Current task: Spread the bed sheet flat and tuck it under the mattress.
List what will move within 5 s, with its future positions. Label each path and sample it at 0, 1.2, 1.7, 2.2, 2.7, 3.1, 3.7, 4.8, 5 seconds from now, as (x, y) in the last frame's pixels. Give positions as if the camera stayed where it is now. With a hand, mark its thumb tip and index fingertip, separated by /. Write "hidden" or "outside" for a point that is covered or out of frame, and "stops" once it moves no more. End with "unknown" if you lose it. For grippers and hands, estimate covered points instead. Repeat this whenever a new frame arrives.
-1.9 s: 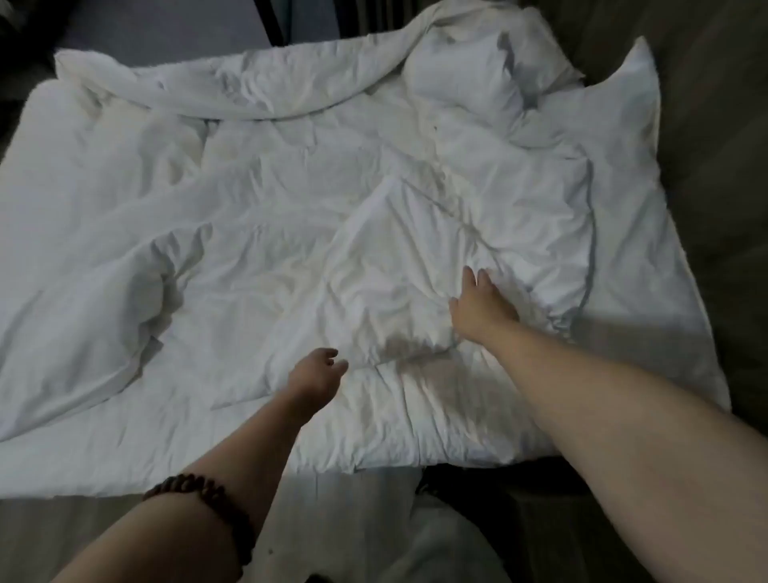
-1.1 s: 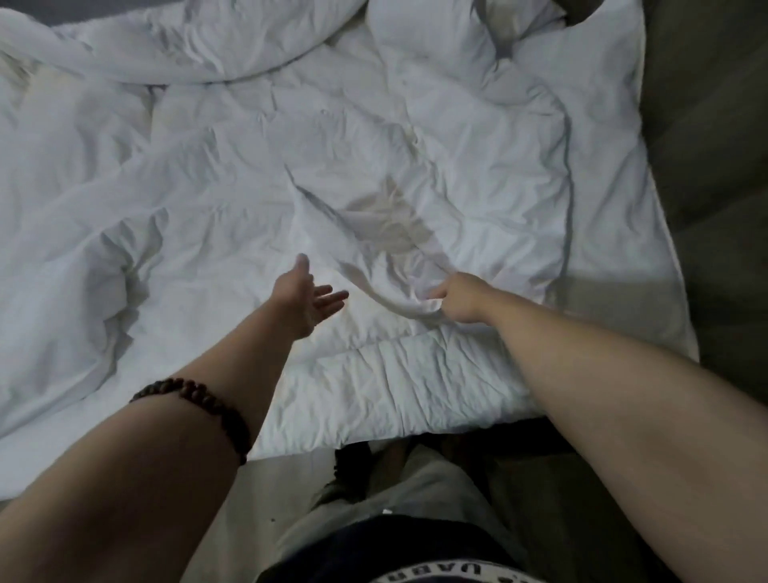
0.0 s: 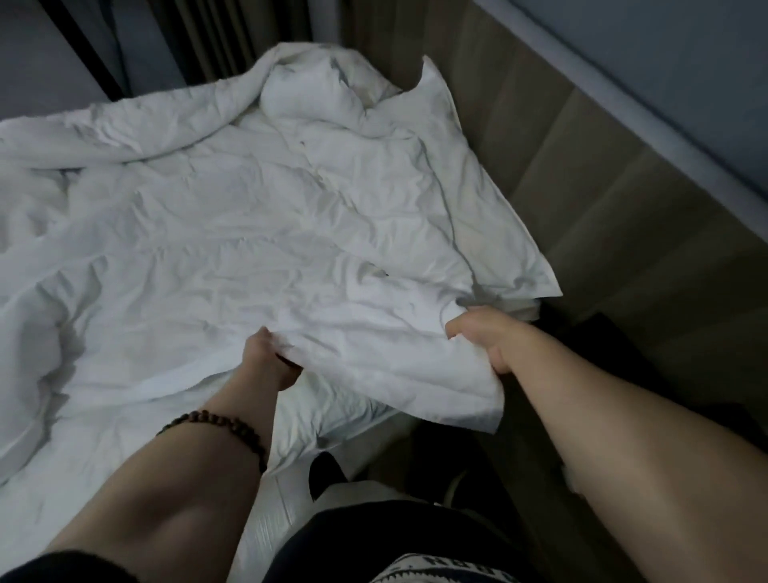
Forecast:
white duvet: (228, 228) (191, 377) (208, 397) (218, 367) (182, 401) (133, 405) (133, 447) (14, 494) (20, 499)
left hand: (280, 323)/(297, 333) (329, 487)/(335, 474) (273, 529)/(277, 512) (257, 558)/(269, 551) (225, 551)/(230, 527) outside outside outside outside
right hand: (447, 338)/(442, 329) (431, 445)/(426, 430) (523, 438)/(525, 440) (365, 498)/(350, 563) (340, 542)/(328, 507) (396, 523)/(383, 486) (347, 531)/(333, 545) outside outside

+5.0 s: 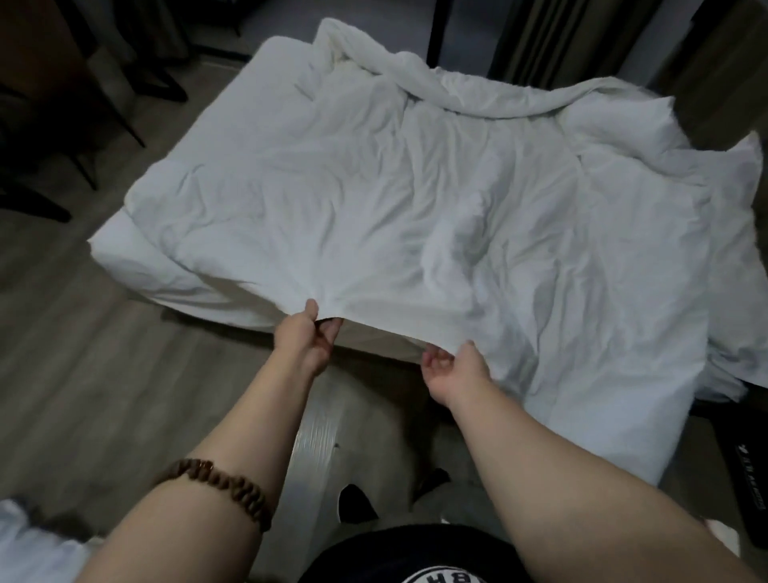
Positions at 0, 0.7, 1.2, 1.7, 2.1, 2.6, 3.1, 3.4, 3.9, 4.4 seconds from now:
white duvet: (450, 216) (451, 188) (432, 178) (349, 190) (353, 188) (347, 175) (315, 174) (303, 167) (295, 165) (282, 150)
left hand: (318, 301)/(323, 296) (294, 257)/(305, 261) (238, 225)/(254, 232) (203, 239)/(216, 241) (190, 219)/(207, 214) (115, 206)/(128, 209) (118, 210)/(139, 206) (95, 198)/(128, 198) (68, 200)/(93, 205) (81, 205)/(108, 204)
right hand: (460, 337)/(441, 339) (384, 266)/(372, 266) (360, 261)/(367, 257) (271, 262)/(267, 263) (283, 259)/(298, 239) (281, 244)/(281, 250) (217, 233)/(220, 211) (226, 203)/(211, 204) (203, 255)/(192, 259) (142, 214)/(138, 207)

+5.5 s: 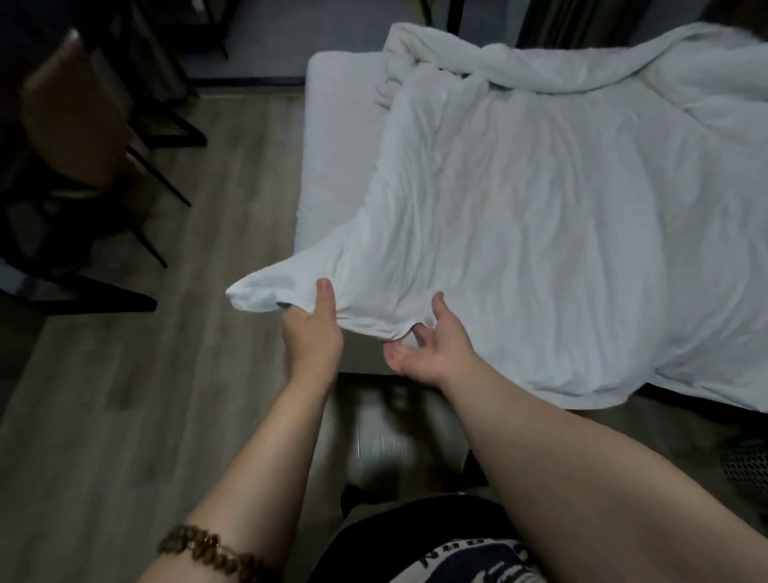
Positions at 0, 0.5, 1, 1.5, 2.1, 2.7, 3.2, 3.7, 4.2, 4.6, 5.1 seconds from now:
white duvet: (576, 210) (566, 215) (533, 196) (461, 185) (391, 201) (413, 172) (390, 169) (322, 132) (263, 129) (279, 97) (306, 52)
left hand: (319, 280)/(317, 282) (298, 289)/(314, 283) (266, 301)/(268, 298) (265, 309)/(261, 299) (184, 292)/(191, 308) (273, 234)/(285, 251) (291, 202)/(301, 220) (237, 195)/(248, 202) (201, 166)/(210, 170) (203, 171)/(214, 181) (249, 142)/(250, 164)
right hand: (433, 288)/(406, 316) (398, 310)/(401, 286) (426, 339)/(424, 346) (239, 222)/(288, 279) (230, 281)/(241, 291) (219, 294)/(214, 302) (238, 288)/(233, 297) (177, 303)/(191, 304) (134, 299)/(156, 305) (166, 208)/(161, 203) (189, 189)/(202, 188)

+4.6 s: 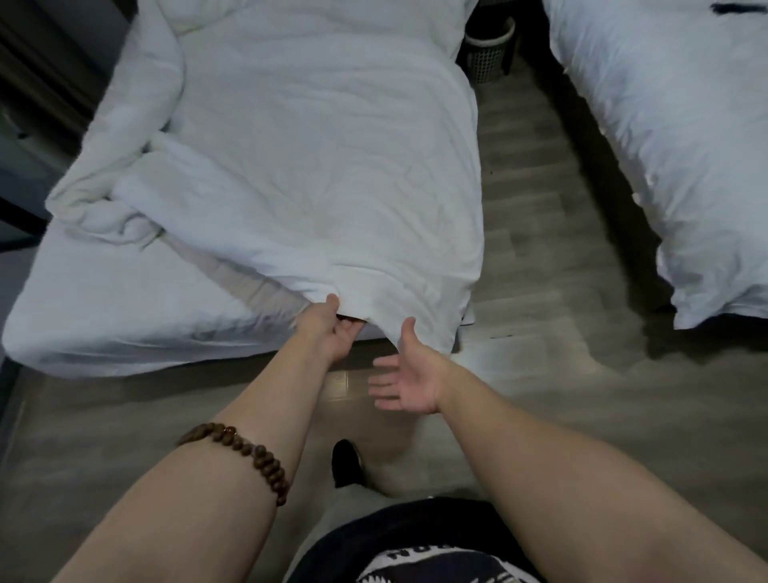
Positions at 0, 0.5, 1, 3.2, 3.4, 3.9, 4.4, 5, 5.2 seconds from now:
white duvet: (306, 132) (216, 128) (211, 124) (138, 182) (119, 172) (99, 171) (53, 191) (80, 167) (67, 160)
left hand: (340, 296)/(348, 292) (288, 261)/(313, 268) (181, 228)/(210, 238) (52, 322)/(78, 311) (77, 298)/(72, 299) (23, 291)/(51, 290) outside outside/(23, 273) outside
right hand: (408, 315)/(369, 372) (375, 298)/(365, 296) (387, 306)/(389, 296) (196, 340)/(215, 333) (191, 347)/(218, 350) (193, 294)/(197, 293) (119, 315)/(102, 331) (98, 286)/(139, 280) (89, 255)/(95, 265)

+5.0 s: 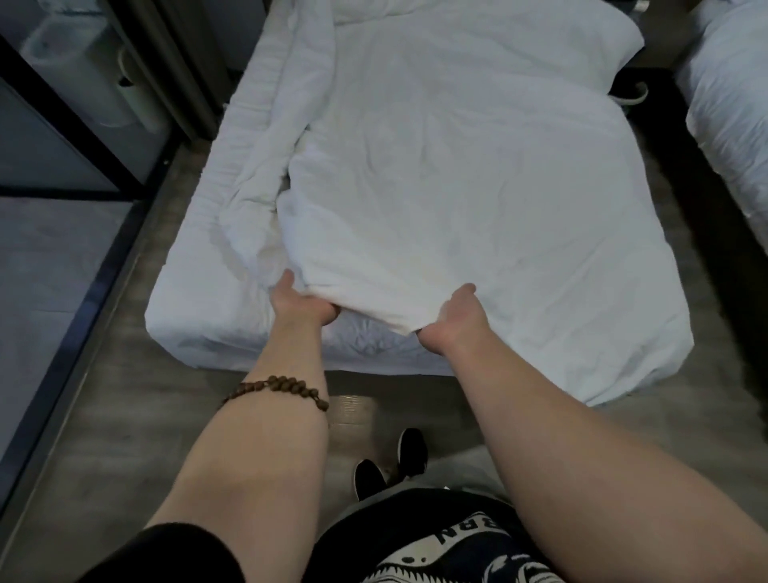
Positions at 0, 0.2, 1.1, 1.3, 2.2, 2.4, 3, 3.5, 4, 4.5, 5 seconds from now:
white duvet: (462, 174) (471, 168) (424, 185) (383, 186) (315, 189) (305, 189) (222, 157) (133, 152) (98, 169) (27, 149) (13, 175)
left hand: (304, 266)/(322, 269) (249, 268)/(267, 256) (220, 279)/(237, 284) (199, 289)/(212, 284) (108, 258)/(124, 274) (119, 277)/(129, 290) (62, 258)/(97, 272) outside/(8, 242) outside outside outside
right hand: (435, 306)/(452, 303) (444, 272)/(432, 281) (324, 311)/(309, 310) (294, 330)/(293, 309) (276, 334)/(258, 332) (204, 294)/(181, 305) (176, 296)/(177, 297) (130, 295)/(133, 291) (22, 273)/(37, 274) (6, 282)/(26, 284) outside

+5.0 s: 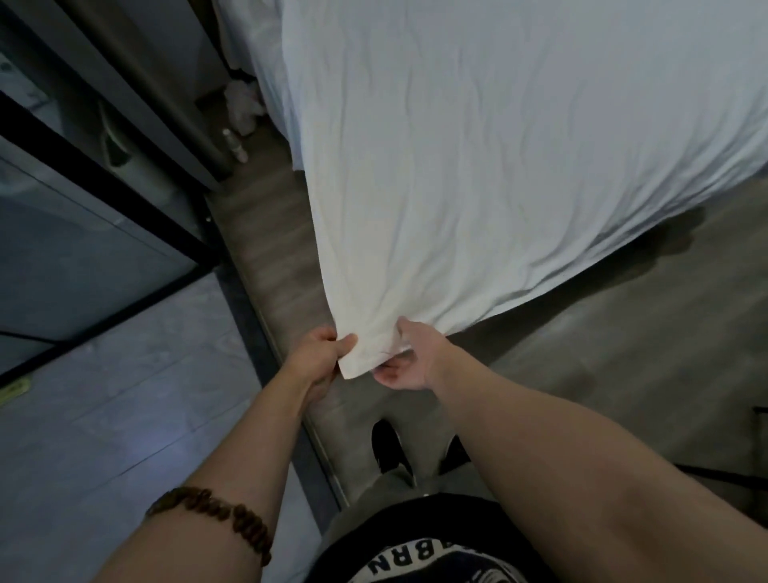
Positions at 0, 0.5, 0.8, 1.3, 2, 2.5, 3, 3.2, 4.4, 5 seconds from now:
white duvet: (498, 102) (489, 110) (440, 87) (358, 59) (385, 26) (392, 41) (342, 7) outside outside outside
left hand: (355, 342)/(357, 339) (386, 365)/(392, 354) (351, 246)/(351, 254) (300, 229)/(290, 242) (261, 165)/(261, 171) (288, 97)/(289, 107) (268, 95)/(267, 97) (246, 82)/(243, 86) outside/(241, 16) outside
right hand: (391, 321)/(380, 344) (398, 359)/(414, 346) (410, 351)/(418, 347) (359, 232)/(376, 236) (295, 176)/(301, 187) (292, 155)/(300, 171) (289, 179)/(292, 188) (296, 188)/(299, 197) (244, 31)/(247, 42) (263, 41)/(266, 49)

